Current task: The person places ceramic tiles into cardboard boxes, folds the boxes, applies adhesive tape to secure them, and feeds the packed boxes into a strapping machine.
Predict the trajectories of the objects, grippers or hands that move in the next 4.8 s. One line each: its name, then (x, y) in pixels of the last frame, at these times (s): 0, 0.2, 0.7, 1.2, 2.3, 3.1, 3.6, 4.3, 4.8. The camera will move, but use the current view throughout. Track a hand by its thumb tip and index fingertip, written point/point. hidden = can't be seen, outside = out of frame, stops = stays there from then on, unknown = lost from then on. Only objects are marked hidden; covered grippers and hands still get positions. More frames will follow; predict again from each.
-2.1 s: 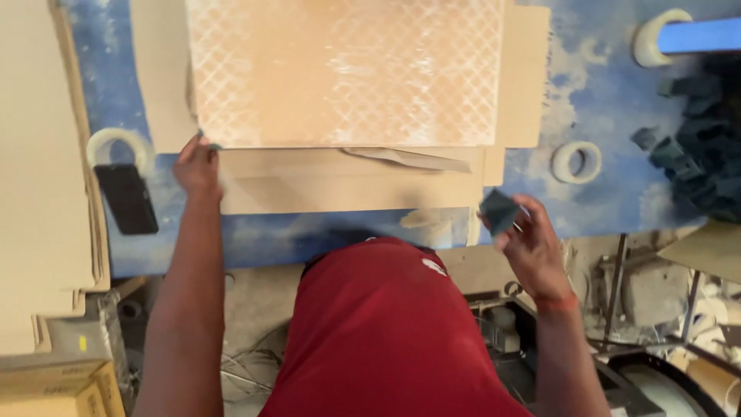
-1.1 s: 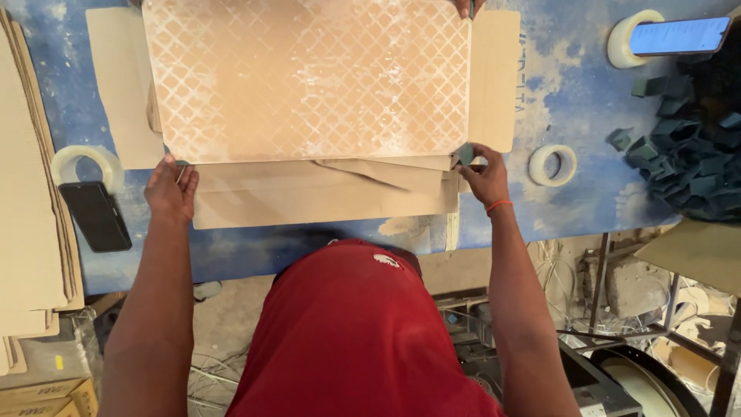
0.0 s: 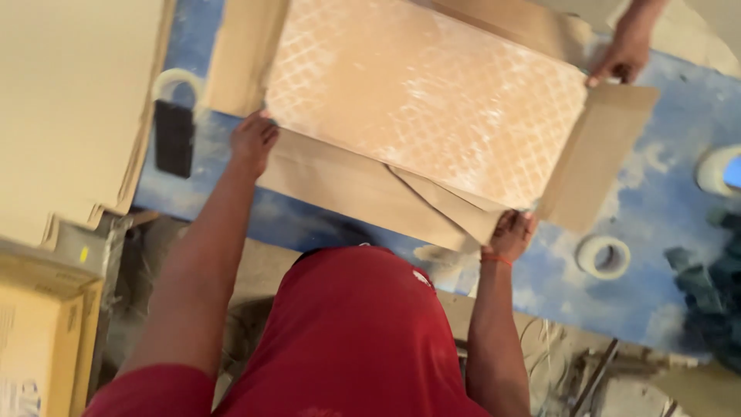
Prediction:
stack of beige ceramic tiles: (423, 95) (428, 91) (427, 95) (427, 95) (427, 95) (418, 124) (402, 219) outside outside
yellow cardboard tile box: (423, 107) (426, 101) (428, 106) (418, 109) (431, 93) (414, 125) (394, 212) outside outside
dark green corner protector: (267, 117) (273, 114) (284, 134) hidden hidden hidden hidden hidden hidden
left hand: (265, 117)/(264, 109) (269, 112)/(270, 106) (273, 127)/(275, 125) (273, 120)/(269, 113) (351, 131)/(300, 98) (316, 7)/(315, 21) (419, 69)/(403, 70) (477, 351)/(469, 334) outside
right hand: (530, 213)/(523, 215) (535, 208)/(520, 209) (542, 208)/(538, 198) (535, 199)/(538, 195) (516, 202)/(522, 187) (513, 200)/(539, 182) (451, 299)/(479, 295) outside outside

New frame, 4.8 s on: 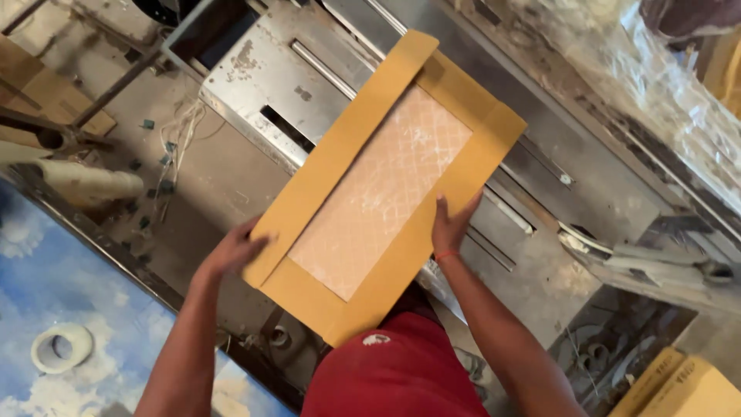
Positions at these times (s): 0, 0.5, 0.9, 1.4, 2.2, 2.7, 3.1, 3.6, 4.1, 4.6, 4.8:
stack of beige ceramic tiles: (382, 191) (384, 187) (383, 188) (386, 190) (427, 142) (451, 98) (431, 101) (441, 103) (435, 105) (460, 90) (475, 74)
yellow cardboard tile box: (382, 191) (385, 187) (384, 189) (382, 193) (420, 147) (443, 109) (421, 112) (432, 110) (424, 114) (450, 98) (467, 81)
left hand: (272, 239)/(273, 215) (291, 221)/(277, 190) (292, 221)/(278, 191) (268, 238)/(231, 243) (304, 193)/(287, 192) (350, 141)/(299, 148) (338, 145)/(295, 144) (339, 148)/(303, 145) (345, 152)/(293, 134) (335, 209)/(311, 196) (304, 286)/(290, 276)
right hand: (437, 192)/(482, 186) (442, 191)/(482, 188) (442, 191)/(483, 190) (431, 211)/(473, 207) (460, 169)/(497, 160) (463, 147)/(494, 129) (428, 186)/(457, 174) (439, 188)/(469, 176) (434, 189)/(461, 177) (450, 179)/(470, 171) (437, 197)/(458, 192)

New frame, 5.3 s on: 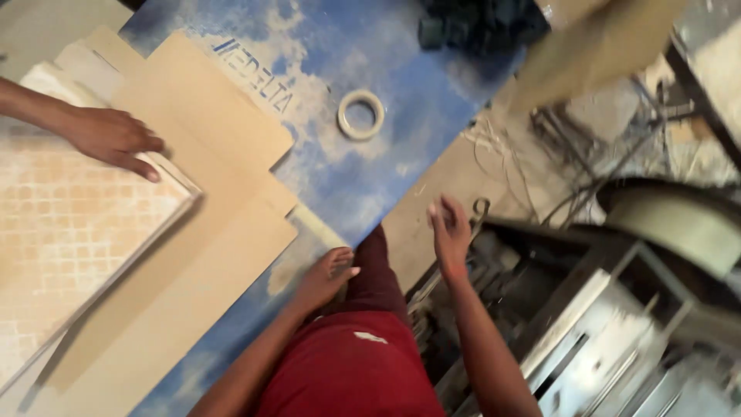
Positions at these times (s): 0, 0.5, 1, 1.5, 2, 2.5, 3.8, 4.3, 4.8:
stack of beige ceramic tiles: (64, 237) (64, 237) (64, 237) (64, 237) (64, 237) (64, 237) (105, 243) (119, 227) (115, 241)
yellow cardboard tile box: (133, 243) (133, 243) (133, 243) (133, 243) (133, 243) (133, 243) (133, 243) (139, 227) (139, 240)
dark green corner protector: hidden (423, 24) (367, 87) (204, 317) (66, 381) (72, 384) (78, 378) (99, 363) (80, 381)
dark green corner protector: hidden hidden (364, 103) (207, 324) (251, 361) (276, 177) (275, 172) (295, 158) (275, 184)
left hand: (356, 270)/(349, 251) (335, 211)/(321, 200) (298, 225)/(288, 204) (190, 334)/(204, 314) (65, 383)/(61, 378) (66, 393)/(69, 383) (69, 386)/(73, 377) (99, 372)/(89, 406) (81, 383)/(81, 385)
right hand: (434, 210)/(443, 197) (418, 33)/(433, 17) (359, 93)/(359, 89) (212, 312)/(208, 306) (261, 367)/(249, 354) (278, 177)/(280, 172) (279, 171)/(274, 181) (292, 162)/(326, 154) (273, 180)/(287, 176)

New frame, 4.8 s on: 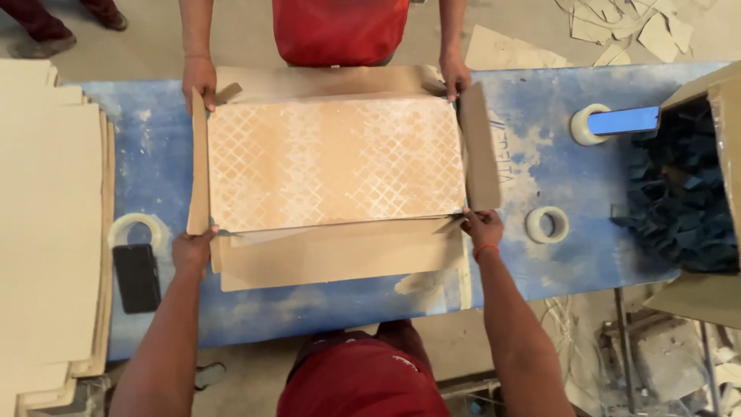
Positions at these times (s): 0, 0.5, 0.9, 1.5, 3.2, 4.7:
stack of beige ceramic tiles: (336, 162) (336, 162) (336, 162) (341, 158) outside outside
yellow cardboard tile box: (342, 174) (327, 176) (340, 168) (345, 163) outside outside
left hand: (220, 230)/(211, 231) (240, 235)/(200, 224) (289, 203)/(228, 208) (262, 230)/(232, 182) (469, 322)/(450, 307) outside
right hand: (465, 209)/(473, 213) (455, 226)/(452, 209) (470, 234)/(456, 217) (442, 207)/(455, 192) outside outside

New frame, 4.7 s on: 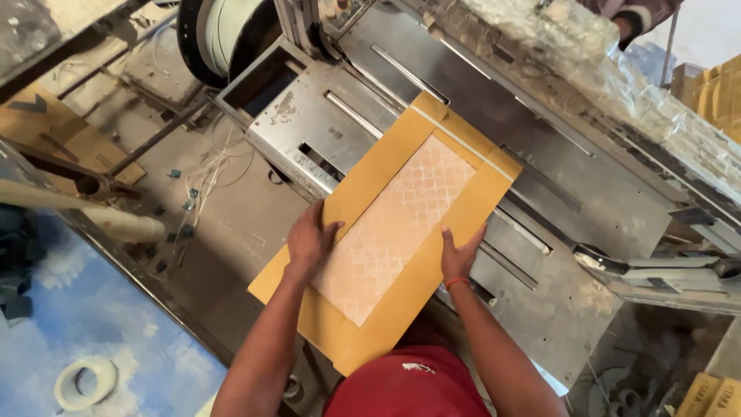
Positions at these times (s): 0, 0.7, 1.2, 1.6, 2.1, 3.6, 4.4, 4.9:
stack of beige ceramic tiles: (394, 229) (390, 233) (452, 155) (450, 153) (454, 142) hidden hidden hidden
yellow cardboard tile box: (391, 232) (383, 236) (442, 166) (442, 161) (451, 144) hidden hidden hidden
left hand: (339, 224)/(317, 201) (275, 280)/(259, 280) (348, 205)/(322, 211) (354, 200)/(319, 201) (350, 251)/(335, 244) outside outside outside
right hand: (442, 229)/(485, 224) (441, 227)/(480, 218) (469, 198)/(504, 188) (438, 230)/(474, 224) (446, 212)/(483, 204) outside outside outside

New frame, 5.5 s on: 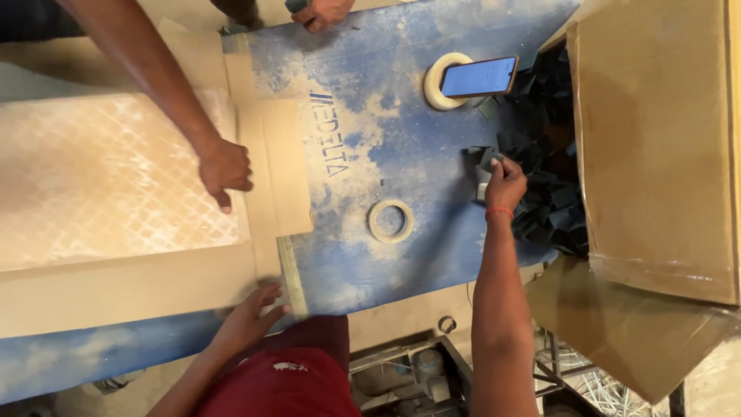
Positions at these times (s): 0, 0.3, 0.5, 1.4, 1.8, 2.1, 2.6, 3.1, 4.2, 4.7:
yellow cardboard tile box: (139, 191) (139, 191) (139, 191) (139, 191) (139, 191) (139, 191) (139, 191) (139, 191) (139, 191) (123, 183)
dark green corner protector: (486, 159) (364, 211) (228, 304) outside outside outside outside outside outside outside
dark green corner protector: (489, 174) (385, 230) (268, 313) outside outside outside outside (207, 384) (276, 231) (265, 236)
left hand: (286, 309)/(277, 285) (292, 295)/(283, 242) (220, 310)/(240, 283) outside outside outside outside/(38, 413) outside outside outside
right hand: (494, 160)/(498, 158) (394, 236)/(389, 232) (289, 324)/(282, 313) outside outside (281, 323)/(292, 319) outside/(215, 411) (203, 402)/(212, 373) (272, 234)/(292, 225) (260, 243)/(272, 237)

